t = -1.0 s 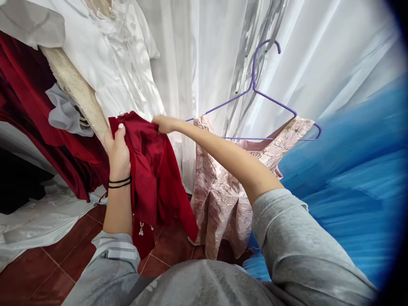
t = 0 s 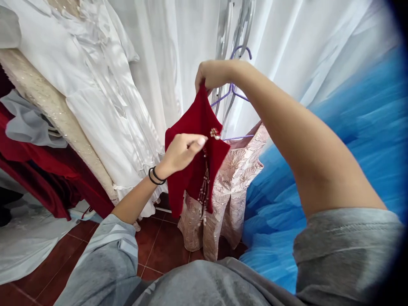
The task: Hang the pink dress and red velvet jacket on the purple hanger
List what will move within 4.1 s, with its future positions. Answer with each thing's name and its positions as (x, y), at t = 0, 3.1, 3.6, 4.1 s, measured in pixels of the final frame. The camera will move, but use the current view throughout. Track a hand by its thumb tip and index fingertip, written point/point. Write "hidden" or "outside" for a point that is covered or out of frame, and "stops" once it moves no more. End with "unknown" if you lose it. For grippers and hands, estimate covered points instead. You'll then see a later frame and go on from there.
purple hanger: (232, 104) (234, 106) (234, 105) (242, 103)
left hand: (201, 128)/(197, 140) (217, 106)/(207, 115) (215, 106)/(205, 112) (249, 117)/(239, 104)

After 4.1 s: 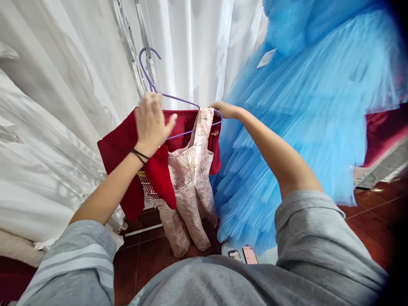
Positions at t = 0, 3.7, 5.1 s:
red velvet jacket: hidden (169, 158) (177, 150)
left hand: (175, 113)/(165, 103) (96, 107)/(109, 110) unknown

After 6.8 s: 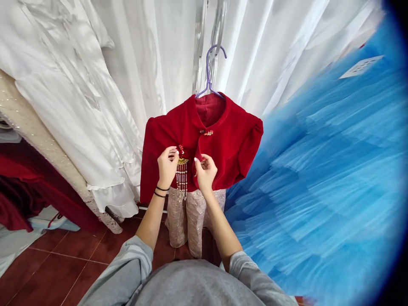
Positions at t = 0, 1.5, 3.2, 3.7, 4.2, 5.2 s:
pink brocade dress: (193, 217) (193, 217) hidden (195, 176) (199, 173) hidden
right hand: (195, 158)/(198, 157) (204, 124)/(204, 124) unknown

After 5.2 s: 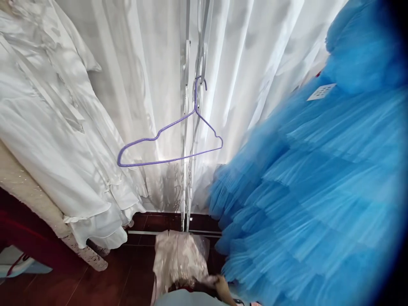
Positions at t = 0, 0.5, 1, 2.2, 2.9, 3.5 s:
pink brocade dress: hidden hidden (177, 243) (167, 206) (194, 201) (196, 193)

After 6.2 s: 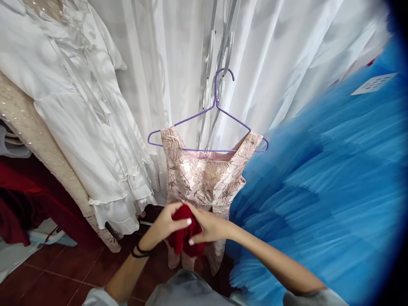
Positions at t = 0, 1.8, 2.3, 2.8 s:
red velvet jacket: (187, 231) (263, 191) (129, 240) (66, 232)
left hand: (195, 221)/(192, 215) (174, 172)/(182, 177) (117, 171)/(128, 157) unknown

